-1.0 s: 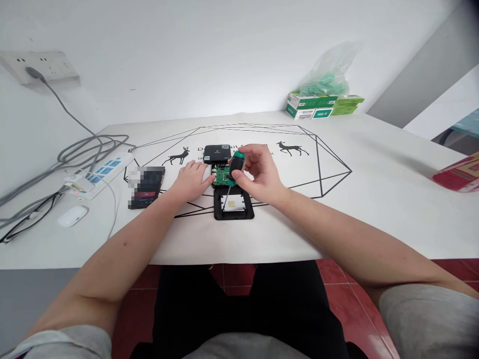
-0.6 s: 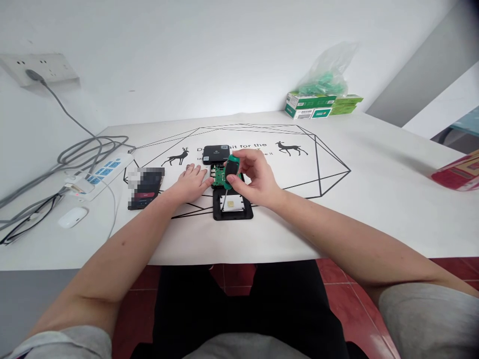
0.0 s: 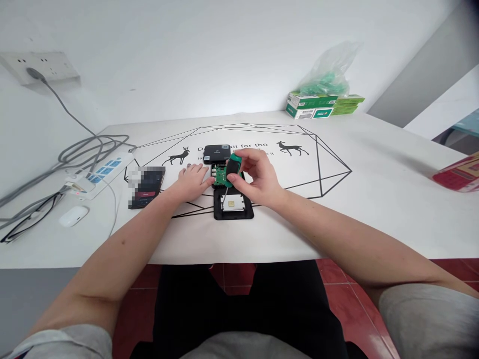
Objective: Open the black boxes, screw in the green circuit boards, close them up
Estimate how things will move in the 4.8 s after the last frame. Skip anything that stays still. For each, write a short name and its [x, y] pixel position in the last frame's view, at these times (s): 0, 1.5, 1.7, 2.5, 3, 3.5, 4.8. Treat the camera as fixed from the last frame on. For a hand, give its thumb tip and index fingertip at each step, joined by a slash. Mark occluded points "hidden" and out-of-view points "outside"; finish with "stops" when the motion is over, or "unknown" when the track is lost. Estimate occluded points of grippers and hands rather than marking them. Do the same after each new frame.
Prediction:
green and black screwdriver: [231, 175] [238, 166] [234, 171] [223, 179] [225, 179] [227, 177] [230, 178]
left hand: [212, 177]/[209, 170] [226, 206]/[223, 206] [224, 211]/[224, 210] [220, 209]/[225, 213] [198, 175]/[204, 172] [196, 174]/[199, 177] [204, 175]/[205, 179]
right hand: [230, 178]/[234, 155] [237, 176]/[243, 145] [235, 182]/[235, 151] [225, 187]/[220, 163] [235, 173]/[224, 160] [235, 173]/[228, 159] [232, 173]/[232, 160]

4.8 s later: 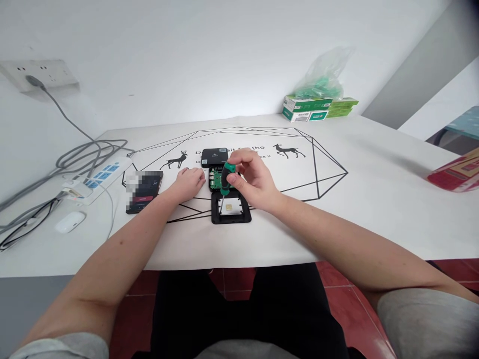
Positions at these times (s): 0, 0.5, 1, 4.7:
green and black screwdriver: [226, 182] [227, 180] [227, 182] [220, 190]
right hand: [229, 177]/[228, 164] [235, 174]/[231, 166] [224, 181]/[226, 166] [224, 190]/[217, 181]

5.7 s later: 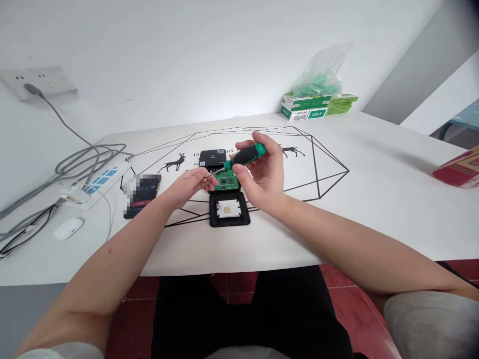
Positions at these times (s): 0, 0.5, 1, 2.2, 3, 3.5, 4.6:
green and black screwdriver: [241, 159] [243, 154] [239, 154] [242, 168] [239, 172] [241, 170] [248, 162]
left hand: [208, 168]/[209, 184] [209, 172]/[212, 187] [212, 174]/[216, 188] [223, 207]/[225, 183] [222, 217]/[227, 191] [221, 217]/[227, 193] [235, 203]/[231, 204]
right hand: [235, 174]/[251, 134] [240, 165]/[255, 127] [239, 166]/[248, 122] [235, 177]/[234, 144] [234, 181]/[230, 151] [234, 179]/[233, 147] [238, 176]/[250, 136]

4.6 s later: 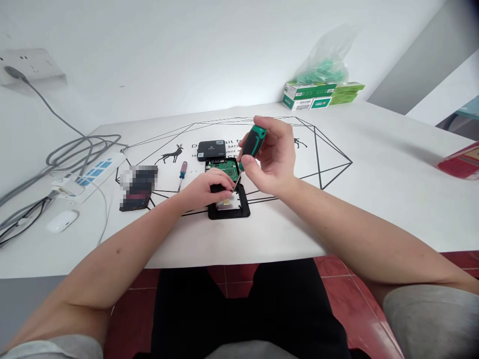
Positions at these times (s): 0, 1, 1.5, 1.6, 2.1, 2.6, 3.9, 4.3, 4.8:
green and black screwdriver: [249, 152] [251, 149] [256, 144] [257, 143] [258, 143] [261, 139] [263, 134] stops
left hand: [235, 195]/[230, 196] [235, 194]/[229, 195] [233, 189]/[230, 190] [233, 189]/[230, 190] [232, 187]/[230, 190] [231, 179]/[233, 184] [238, 180]/[238, 187] stops
right hand: [239, 167]/[252, 123] [240, 166]/[256, 120] [247, 157]/[266, 113] [247, 157]/[267, 111] [248, 156]/[270, 112] [248, 157]/[280, 108] [256, 142]/[280, 97] [255, 143]/[279, 100] [250, 150]/[277, 103]

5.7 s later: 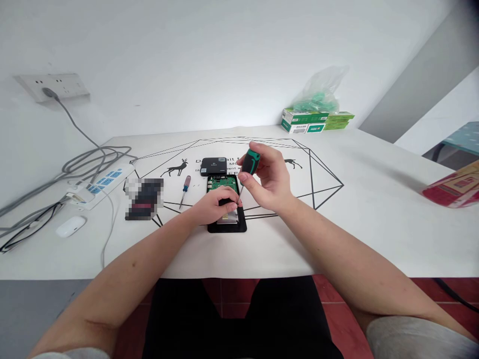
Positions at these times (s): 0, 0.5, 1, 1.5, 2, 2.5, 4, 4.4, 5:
green and black screwdriver: [248, 170] [241, 181] [238, 184] [236, 186] stops
left hand: [238, 206]/[239, 209] [234, 202]/[238, 206] [225, 207]/[228, 205] [224, 208]/[228, 206] [224, 207]/[227, 206] [226, 209]/[232, 207] [234, 214]/[237, 216] stops
right hand: [239, 178]/[246, 146] [234, 185]/[235, 160] [230, 188]/[231, 163] [229, 190]/[229, 167] [230, 191]/[228, 167] [231, 188]/[231, 165] [227, 191]/[227, 167] [224, 193]/[222, 170] [229, 190]/[227, 173]

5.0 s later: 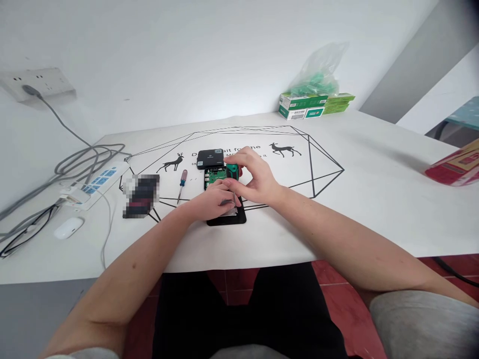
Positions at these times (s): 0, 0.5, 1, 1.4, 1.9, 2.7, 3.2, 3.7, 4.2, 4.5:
green and black screwdriver: [233, 179] [235, 182] [242, 176] [237, 181] [239, 176] [236, 180] [241, 176] [236, 180] [239, 177] [242, 179]
left hand: [231, 204]/[239, 209] [231, 202]/[235, 205] [218, 199]/[219, 185] [215, 212]/[216, 181] stops
right hand: [225, 182]/[222, 163] [243, 175]/[229, 167] [226, 177]/[244, 165] [240, 173]/[228, 165] [232, 174]/[242, 165] [245, 168]/[228, 162] [226, 178]/[242, 166] [245, 169]/[225, 163] [227, 172]/[231, 162] [233, 175]/[232, 170]

